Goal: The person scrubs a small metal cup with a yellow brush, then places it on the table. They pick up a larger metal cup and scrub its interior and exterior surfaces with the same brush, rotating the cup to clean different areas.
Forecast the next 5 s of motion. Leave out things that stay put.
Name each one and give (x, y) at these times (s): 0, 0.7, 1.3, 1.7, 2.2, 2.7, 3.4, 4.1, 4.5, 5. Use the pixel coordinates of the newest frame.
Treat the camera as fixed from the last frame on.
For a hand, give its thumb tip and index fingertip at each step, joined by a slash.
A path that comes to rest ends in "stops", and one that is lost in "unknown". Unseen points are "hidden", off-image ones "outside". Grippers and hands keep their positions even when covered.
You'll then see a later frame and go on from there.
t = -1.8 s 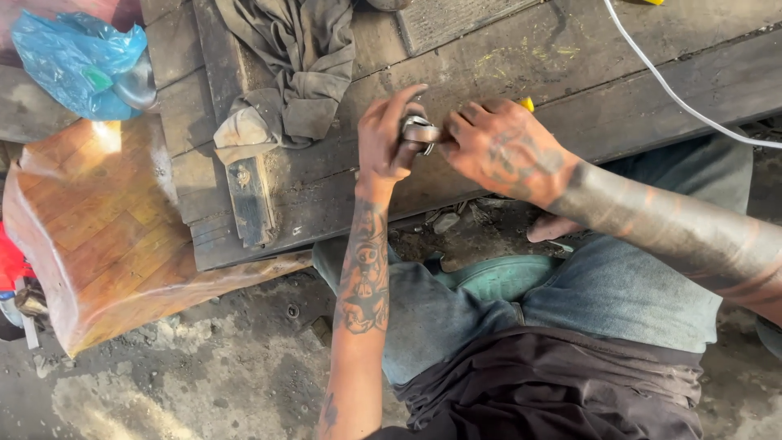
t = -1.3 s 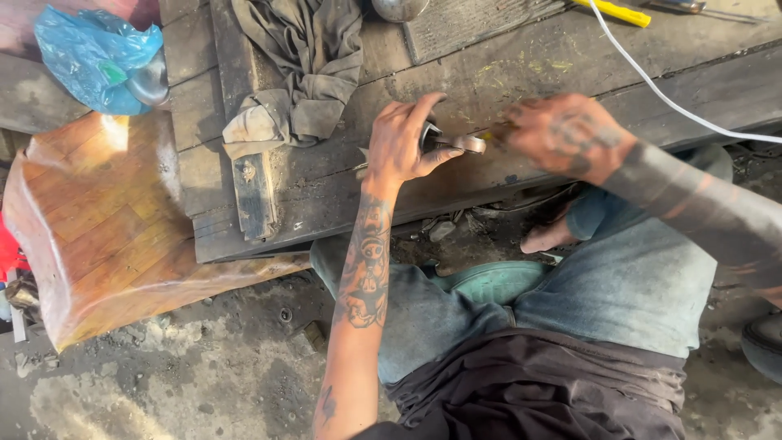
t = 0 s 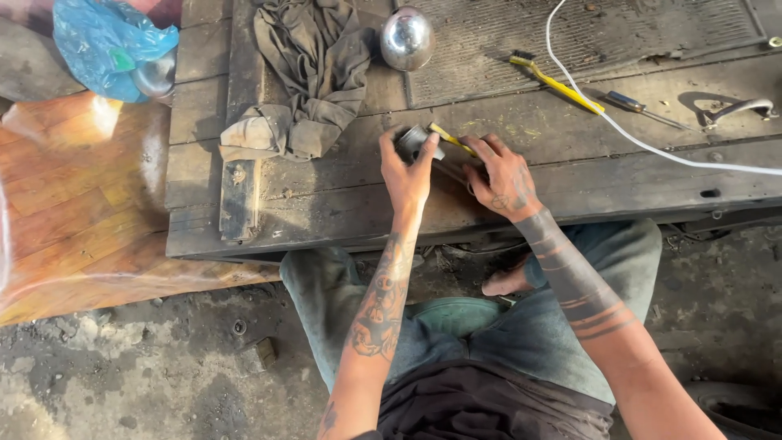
metal piston with connecting rod: (415, 144) (419, 132) (453, 182) (450, 178) (448, 179) (448, 179) (450, 180) stops
yellow-handled wire brush: (464, 147) (487, 145) (488, 142) (494, 160) (497, 170) (495, 161) (505, 151) (503, 123) (489, 140) (502, 141)
left hand: (434, 133)/(402, 129) (449, 137)/(390, 85) (467, 198)/(455, 148) (469, 197)/(447, 157) (465, 199)/(449, 158) (464, 200)/(451, 158) (466, 200)/(453, 157) stops
right hand: (467, 165)/(461, 141) (476, 154)/(486, 122) (478, 149)/(488, 119) (498, 146)/(493, 159) (492, 153)/(499, 166) (486, 151)/(497, 156) (475, 151)/(495, 156) (467, 132)/(483, 136) (454, 144)/(475, 150) (470, 139)/(487, 148)

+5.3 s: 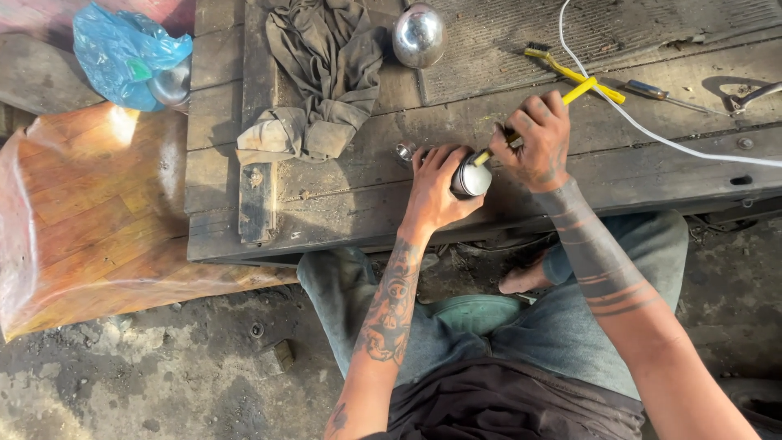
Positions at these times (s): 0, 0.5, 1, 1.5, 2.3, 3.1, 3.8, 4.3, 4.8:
yellow-handled wire brush: (530, 123) (529, 118) (536, 137) (534, 158) (540, 158) (537, 158) (522, 141) (514, 123) (518, 131)
left hand: (490, 198)/(472, 154) (491, 197)/(471, 154) (489, 198)/(472, 155) (483, 199)/(473, 153) (468, 196)/(474, 150) stops
right hand: (492, 128)/(511, 137) (490, 123)/(504, 130) (496, 142)/(513, 151) (497, 159)/(517, 168) (506, 156)/(523, 168) (511, 148)/(525, 164) (505, 126)/(514, 144) (478, 126)/(497, 137) (482, 130)/(500, 144)

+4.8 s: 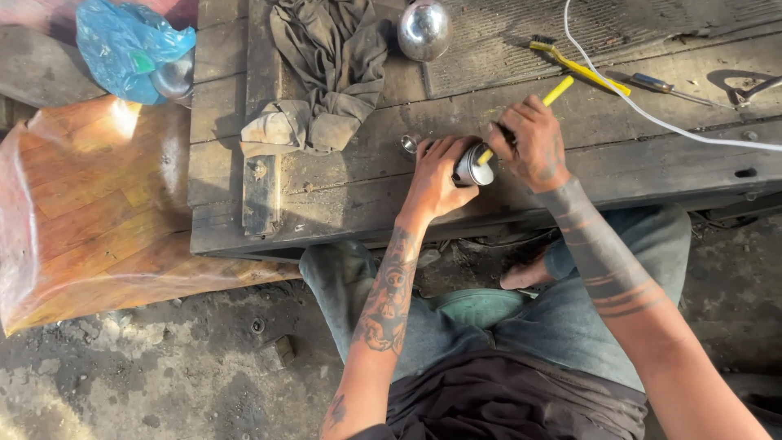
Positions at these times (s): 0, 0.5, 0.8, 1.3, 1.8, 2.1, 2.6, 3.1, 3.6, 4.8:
yellow-handled wire brush: (522, 122) (521, 119) (526, 136) (532, 148) (542, 146) (535, 141) (532, 141) (538, 141) (539, 137) (541, 143)
right hand: (486, 121)/(504, 135) (487, 124)/(502, 134) (492, 136)/(507, 148) (503, 146)/(517, 158) (508, 140)/(524, 156) (509, 127)/(518, 148) (502, 131)/(515, 152) (505, 135)/(511, 149) (504, 132)/(516, 151) (512, 133)/(521, 151)

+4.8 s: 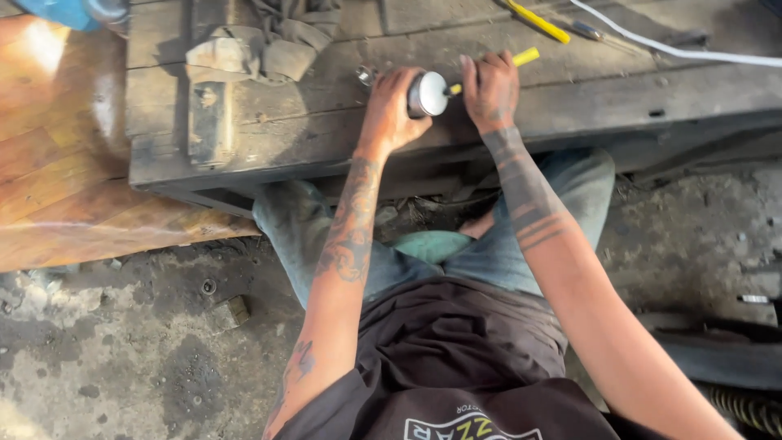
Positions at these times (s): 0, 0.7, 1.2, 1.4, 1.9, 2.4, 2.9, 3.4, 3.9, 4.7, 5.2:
metal piston with connecting rod: (426, 94) (426, 91) (425, 91) (425, 95) (423, 92) (423, 91) (416, 89) (420, 91) (418, 91) (417, 90) (418, 118)
yellow-handled wire brush: (489, 73) (489, 63) (487, 63) (475, 69) (465, 67) (470, 55) (456, 63) (467, 52) (461, 49) (450, 43) (448, 83)
left hand: (429, 118)/(425, 74) (428, 114)/(422, 74) (428, 117)/(421, 71) (429, 119)/(421, 74) (428, 117)/(420, 75) (428, 116)/(418, 73) (422, 115)/(418, 75) (422, 117)/(418, 72) (419, 115)/(418, 71) (424, 119)/(418, 74) (422, 139)/(423, 97)
right hand: (462, 61)/(471, 83) (461, 54)/(463, 68) (460, 50)/(466, 69) (446, 60)/(456, 76) (445, 59)/(444, 77) (442, 50)/(451, 70) (430, 61)/(444, 77) (436, 47)/(453, 71) (428, 53)/(444, 74) (422, 52)/(441, 72) (421, 87)/(443, 105)

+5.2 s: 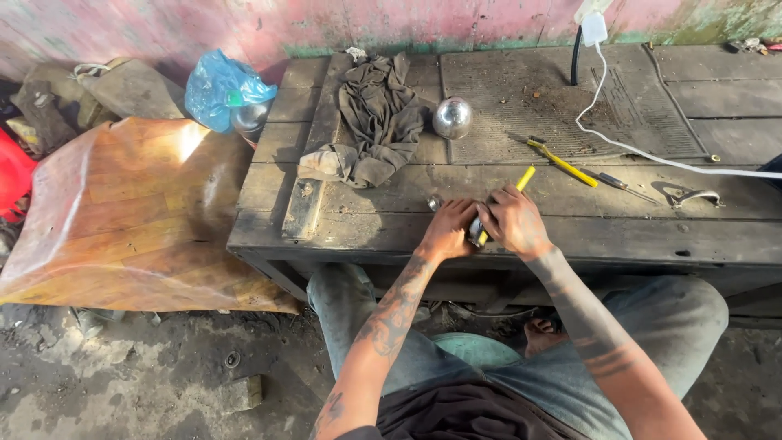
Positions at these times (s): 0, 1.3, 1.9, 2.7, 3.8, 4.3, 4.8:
metal piston with connecting rod: (475, 230) (525, 392) (525, 413) (532, 439) (547, 432) outside outside
yellow-handled wire brush: (505, 207) (570, 336) (553, 358) (585, 383) (620, 334) (620, 356) (586, 364)
left hand: (476, 247)/(481, 214) (544, 425)/(546, 365) (538, 432)/(553, 372) outside/(556, 411) outside/(555, 416) outside outside
right hand: (483, 207)/(498, 222) (525, 348)/(562, 360) (508, 378)/(527, 377) (539, 399)/(574, 411) (535, 353)/(575, 380) (541, 372)/(592, 397) (519, 403)/(559, 412)

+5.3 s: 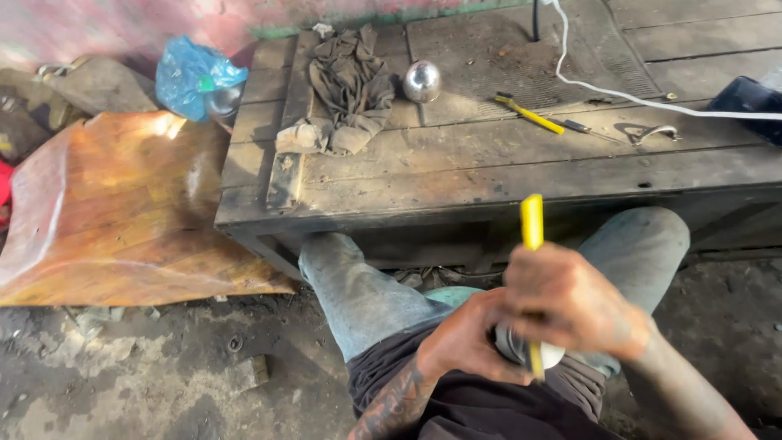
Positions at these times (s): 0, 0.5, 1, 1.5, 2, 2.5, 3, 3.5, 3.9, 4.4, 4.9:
metal piston with connecting rod: (525, 347) (511, 340) (522, 346) (524, 348) (524, 344) (519, 331) (519, 336) (511, 326) (501, 309) (494, 292) (491, 281)
yellow-handled wire brush: (534, 286) (532, 298) (539, 290) (544, 281) (550, 272) (574, 245) (586, 261) (583, 264) (605, 232) (581, 253) (565, 276)
left hand: (535, 369)/(545, 316) (530, 369)/(539, 309) (534, 367)/(542, 317) (533, 368)/(546, 316) (532, 370)/(537, 321) (530, 365)/(527, 307) (529, 366)/(534, 312) (527, 352)/(529, 304) (519, 351)/(524, 294) (463, 282)/(509, 273) (472, 285)/(490, 258)
right hand: (494, 308)/(528, 313) (498, 313)/(535, 315) (505, 300)/(530, 303) (497, 285)/(534, 296) (502, 286)/(538, 296) (516, 267)/(552, 282) (524, 286)/(562, 297) (527, 283)/(561, 294) (543, 255)/(576, 275) (564, 249)/(567, 268) (516, 297)/(543, 287)

